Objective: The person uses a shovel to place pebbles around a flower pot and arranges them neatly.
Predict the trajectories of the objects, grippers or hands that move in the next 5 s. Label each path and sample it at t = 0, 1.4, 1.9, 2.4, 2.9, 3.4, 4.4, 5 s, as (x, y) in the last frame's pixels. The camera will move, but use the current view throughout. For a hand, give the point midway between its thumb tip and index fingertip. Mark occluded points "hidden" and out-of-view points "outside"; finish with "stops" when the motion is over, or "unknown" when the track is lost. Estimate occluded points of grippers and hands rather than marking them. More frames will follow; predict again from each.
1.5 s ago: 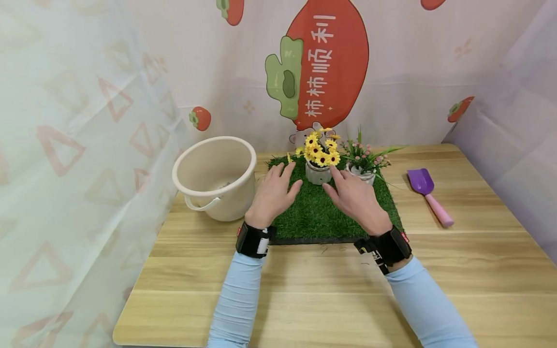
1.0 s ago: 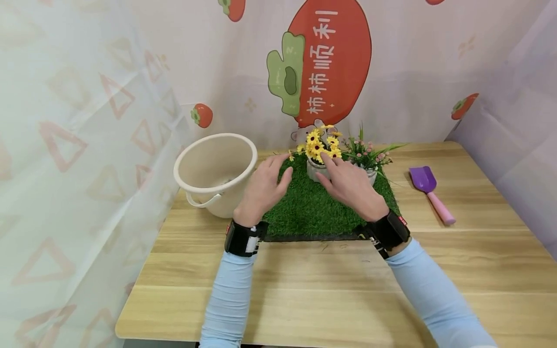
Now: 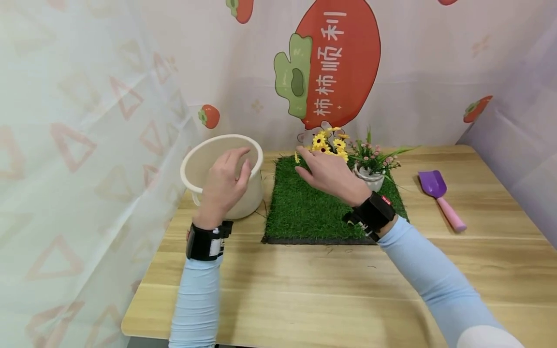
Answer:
left hand: (245, 155) (173, 151) (166, 156) (169, 159) (172, 161) (177, 173) (178, 166) (182, 162)
right hand: (294, 159) (257, 141) (251, 140) (251, 141) (250, 145) (251, 151) (253, 150) (258, 145)

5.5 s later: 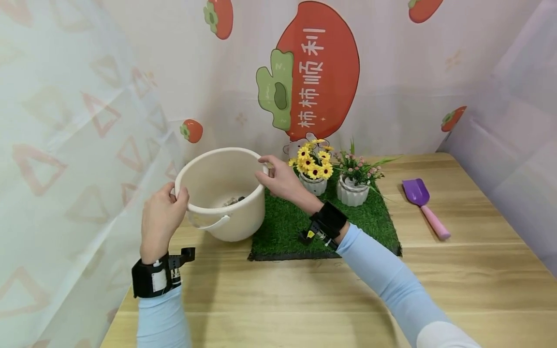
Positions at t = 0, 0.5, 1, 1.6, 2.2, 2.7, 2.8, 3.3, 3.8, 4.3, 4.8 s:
cream plastic bucket: (223, 193) (232, 202) (239, 207) stops
left hand: (177, 185) (183, 193) (192, 204) (192, 204) (190, 194) (190, 190) stops
right hand: (252, 166) (262, 173) (269, 178) (269, 182) (291, 181) (326, 178) (338, 176) (366, 171) (375, 167) (392, 172) (406, 177)

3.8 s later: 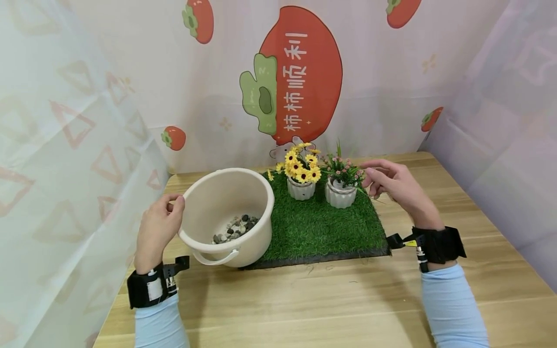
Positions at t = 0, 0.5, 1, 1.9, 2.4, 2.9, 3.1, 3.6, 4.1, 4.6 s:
right hand: (362, 169) (379, 172) (392, 178) (387, 187) (384, 196) (388, 198) (391, 199) (400, 203) (408, 206) (409, 212)

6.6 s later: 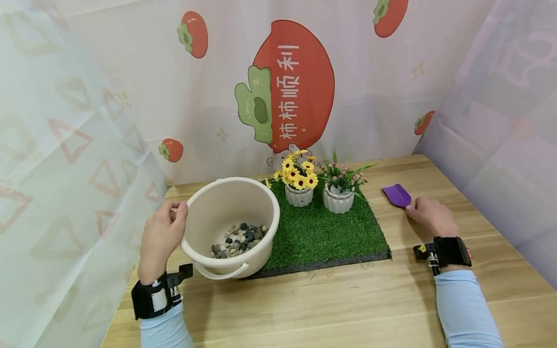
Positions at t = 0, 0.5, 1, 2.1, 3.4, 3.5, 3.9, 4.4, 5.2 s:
purple shovel with pink handle: (408, 208) (409, 207) (411, 208) (414, 203) (421, 188) (422, 188) (422, 180) (419, 176) (409, 169)
right hand: (410, 214) (412, 213) (412, 213) (415, 213) (422, 194) (422, 194) (421, 186) (419, 180) (411, 176)

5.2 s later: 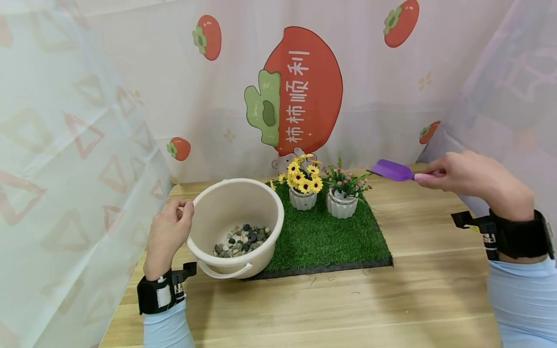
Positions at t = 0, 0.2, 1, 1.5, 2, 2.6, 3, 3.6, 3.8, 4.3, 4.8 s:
purple shovel with pink handle: (414, 177) (408, 175) (379, 170) (366, 169) (351, 169) (324, 178) (319, 179) (302, 191) (297, 195) (287, 205) (283, 213)
right hand: (416, 184) (412, 182) (382, 176) (368, 174) (355, 177) (332, 184) (330, 182) (311, 184) (306, 186) (291, 197) (283, 210)

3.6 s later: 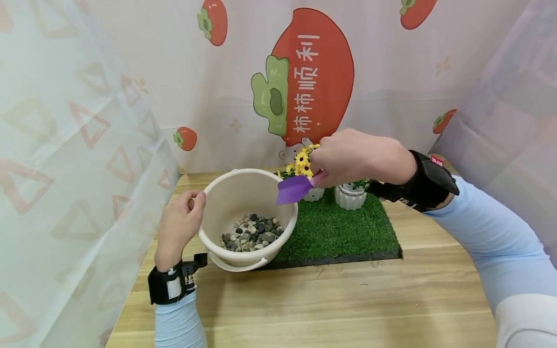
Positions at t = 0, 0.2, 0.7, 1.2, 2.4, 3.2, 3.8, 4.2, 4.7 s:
purple shovel with pink handle: (312, 183) (307, 187) (295, 198) (291, 206) (287, 218) (287, 221) (281, 228) stops
right hand: (322, 176) (316, 178) (300, 189) (292, 203) (286, 203) (277, 204) (264, 214) (278, 212) (280, 222)

